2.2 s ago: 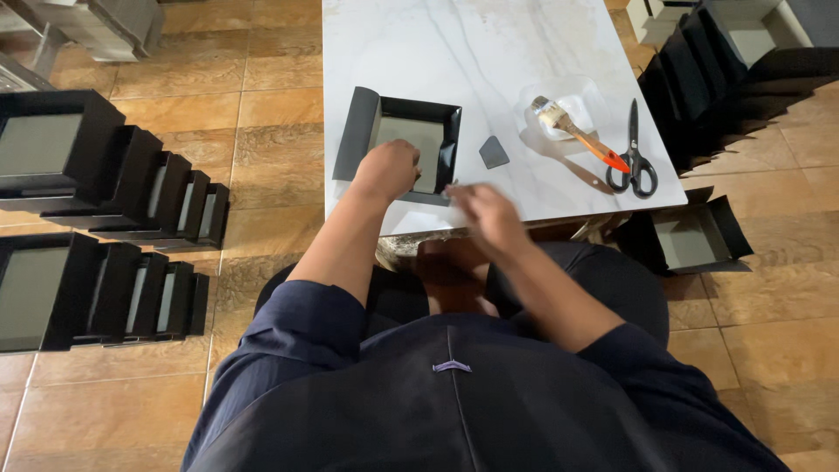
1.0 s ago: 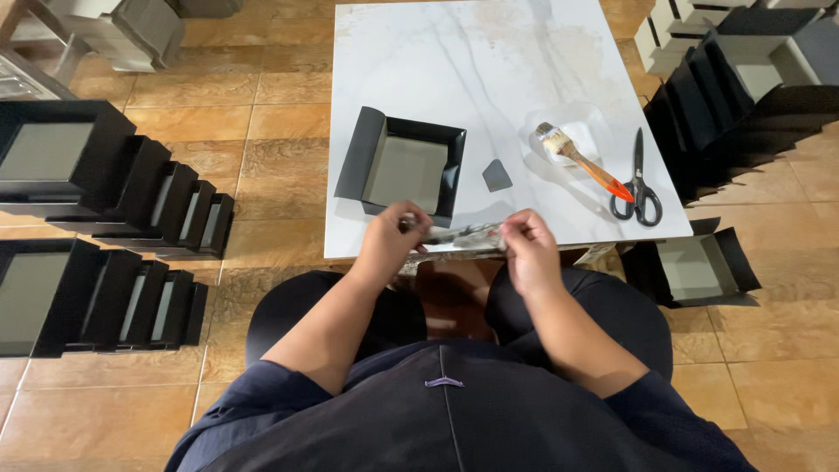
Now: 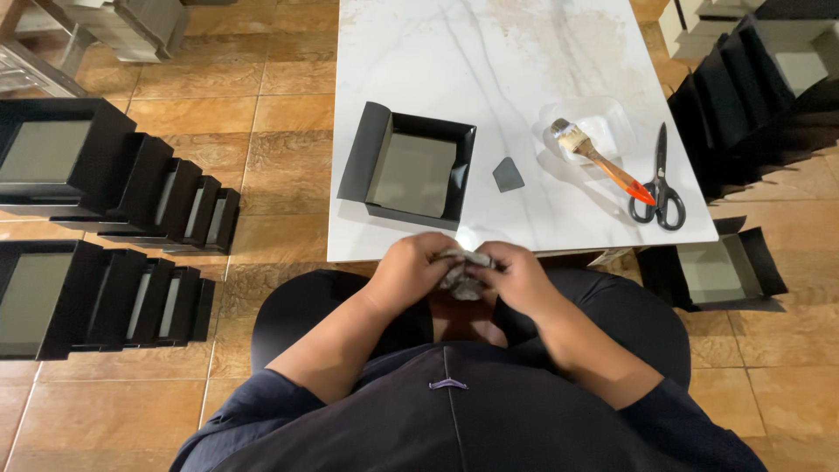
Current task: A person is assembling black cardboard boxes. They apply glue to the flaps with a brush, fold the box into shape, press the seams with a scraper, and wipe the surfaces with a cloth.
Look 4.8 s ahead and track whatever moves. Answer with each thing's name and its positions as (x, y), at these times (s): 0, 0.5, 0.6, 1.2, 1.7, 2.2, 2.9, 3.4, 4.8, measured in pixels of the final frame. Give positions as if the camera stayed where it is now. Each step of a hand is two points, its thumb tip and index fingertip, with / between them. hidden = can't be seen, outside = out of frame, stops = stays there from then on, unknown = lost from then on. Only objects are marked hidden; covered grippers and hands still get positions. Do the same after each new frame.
black cardboard box: (413, 168) (415, 171) (415, 166) (394, 166) (395, 151) (442, 142) (448, 140) stops
stained wiping cloth: (463, 271) (509, 225) (502, 217) (496, 218) (493, 213) (463, 182) hidden hidden hidden
left hand: (459, 255)/(458, 245) (380, 199)/(350, 204) (372, 200)/(351, 204) (346, 183)/(304, 177) (349, 166)/(339, 162) (421, 208)/(386, 168) (423, 206)/(390, 167) stops
right hand: (479, 267)/(472, 251) (506, 229)/(509, 227) (500, 228)/(505, 224) (494, 229)/(498, 221) (493, 228)/(489, 218) (469, 199)/(462, 200) (433, 218)/(436, 228) (435, 213)/(441, 223) (443, 185)/(448, 174)

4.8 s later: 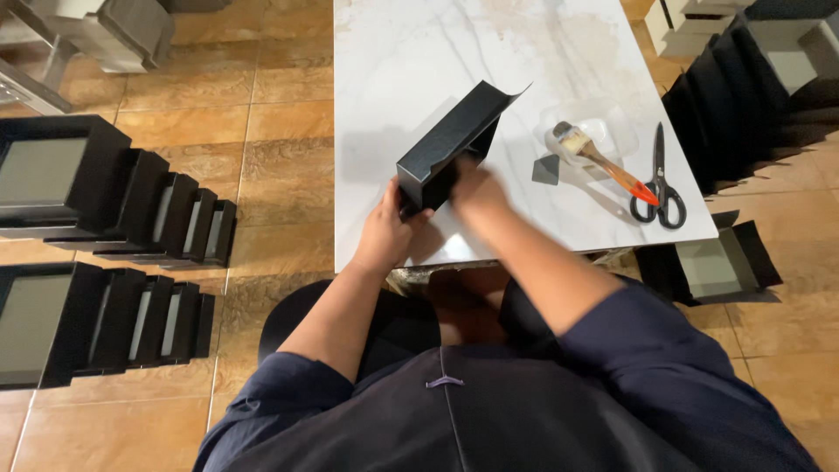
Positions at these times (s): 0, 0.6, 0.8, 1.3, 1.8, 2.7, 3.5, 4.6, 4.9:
stained wiping cloth: hidden (473, 148) (466, 156) (450, 176) (433, 195) (444, 189) (440, 196) (465, 179) (445, 208)
left hand: (434, 214)/(399, 178) (431, 210)/(402, 169) (409, 150)/(424, 130) (409, 154)/(437, 140) stops
right hand: (449, 192)/(454, 181) (469, 171)/(469, 164) (455, 201)/(454, 203) (421, 215)/(424, 221) (433, 208)/(429, 212) (442, 210)/(441, 193) (443, 213)/(438, 208) (461, 199)/(459, 192) (448, 225)/(438, 215)

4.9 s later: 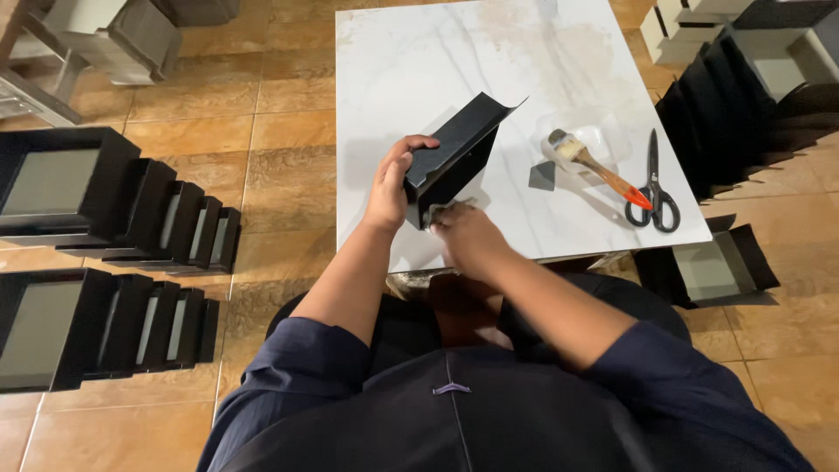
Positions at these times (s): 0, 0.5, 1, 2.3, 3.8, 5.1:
stained wiping cloth: (443, 211) (434, 218) (437, 197) hidden (436, 204) (573, 211)
small dark gray scraper: (541, 177) (541, 177) (541, 177) (541, 177) (541, 177) (471, 192)
left hand: (407, 156)/(435, 142) (407, 157)/(434, 143) (407, 158)/(434, 143) (431, 157)/(443, 162) (420, 158)/(445, 152) (416, 166)/(441, 162)
right hand: (446, 228)/(436, 219) (440, 240)/(432, 234) (435, 236)/(426, 231) (450, 202)/(451, 207) (438, 214)/(435, 217) (470, 207)/(467, 198)

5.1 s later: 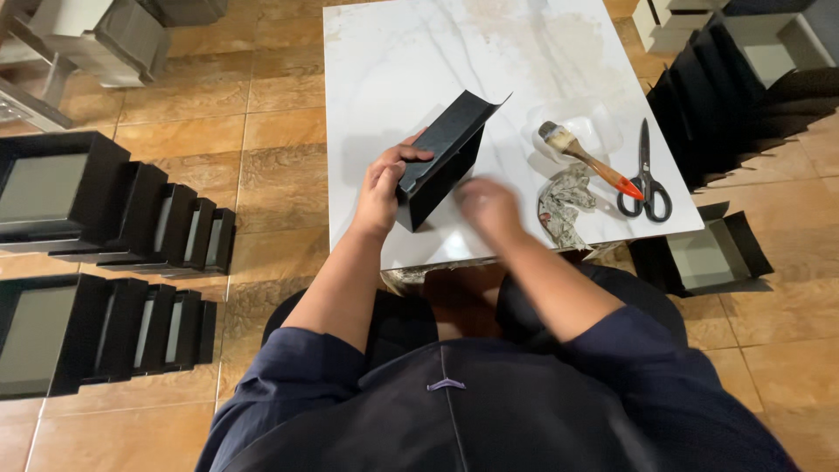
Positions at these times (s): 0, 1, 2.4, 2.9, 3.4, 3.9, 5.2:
right hand: (462, 203)/(458, 194) (457, 176)/(461, 171) (456, 158)/(460, 162) (462, 155)/(466, 154) (460, 169)/(463, 165) (443, 198)/(447, 196) (449, 190)/(445, 184)

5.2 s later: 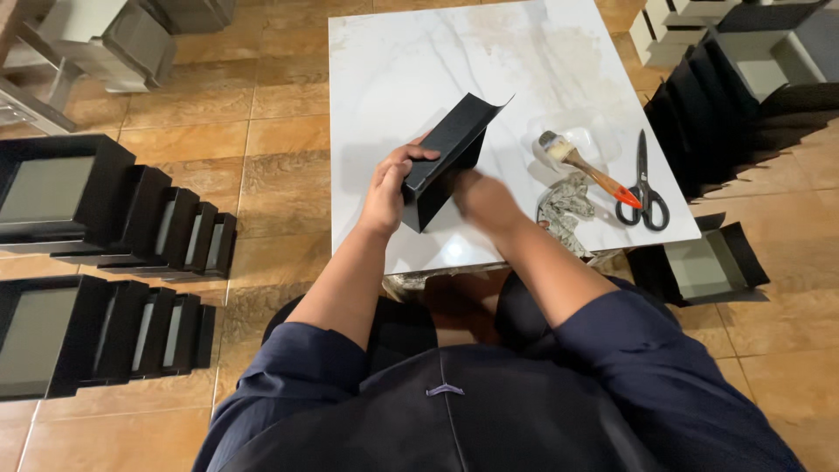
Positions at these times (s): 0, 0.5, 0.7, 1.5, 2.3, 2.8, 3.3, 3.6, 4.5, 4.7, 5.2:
black cardboard box: (450, 156) (443, 154) (438, 156) (422, 169) (424, 167) (429, 164) (432, 161) (448, 158) (451, 149) stops
left hand: (410, 162)/(436, 155) (400, 177)/(427, 165) (390, 190)/(419, 174) (373, 212)/(397, 198) (373, 212)/(399, 197) (378, 203)/(405, 190) (384, 196)/(411, 180) (403, 177)/(430, 166) (413, 159)/(438, 155) stops
right hand: (452, 195)/(447, 188) (444, 191)/(442, 189) (429, 219)/(423, 213) (426, 200)/(434, 199) (420, 226)/(425, 234) (425, 211)/(427, 213) (444, 193)/(451, 189) (443, 204)/(447, 201) (448, 190)/(453, 186) (459, 177)/(463, 173) (454, 182)/(458, 179)

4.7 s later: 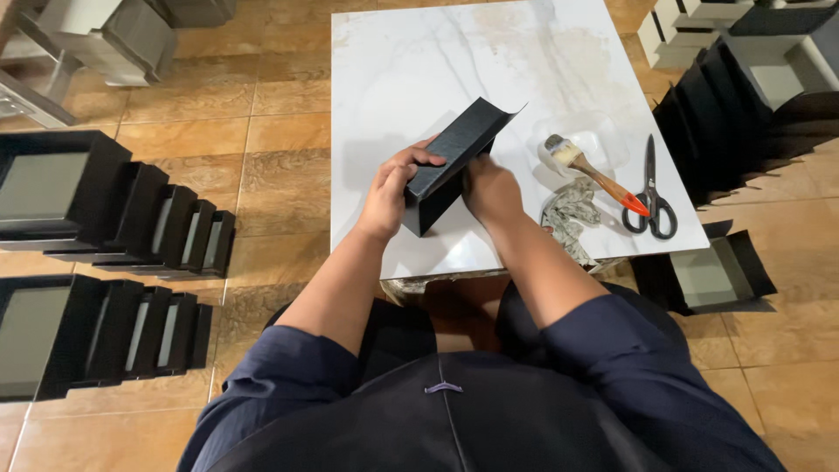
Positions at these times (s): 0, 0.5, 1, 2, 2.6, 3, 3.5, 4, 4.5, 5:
black cardboard box: (455, 161) (456, 158) (453, 163) (454, 167) (455, 162) (459, 164) (457, 161) (456, 166) (447, 163) (389, 176)
small dark gray scraper: hidden hidden (498, 159) (489, 190) (456, 207) (432, 220) (431, 219) (457, 211) (485, 203) (515, 193)
left hand: (416, 169)/(440, 166) (416, 168)/(443, 163) (414, 167)/(442, 163) (414, 167)/(438, 165) (416, 166)/(443, 163) (418, 168)/(445, 166) (415, 169)/(442, 165) (416, 171)/(443, 166) (400, 174)/(429, 162) (352, 228)/(325, 192)
right hand: (463, 184)/(467, 180) (457, 189)/(462, 186) (493, 156)/(495, 161) (483, 189)/(493, 188) (444, 208)/(455, 209) (434, 219)/(440, 216) (438, 221)/(439, 215) (461, 199)/(472, 194) (442, 233)/(437, 226) (444, 195)/(447, 201)

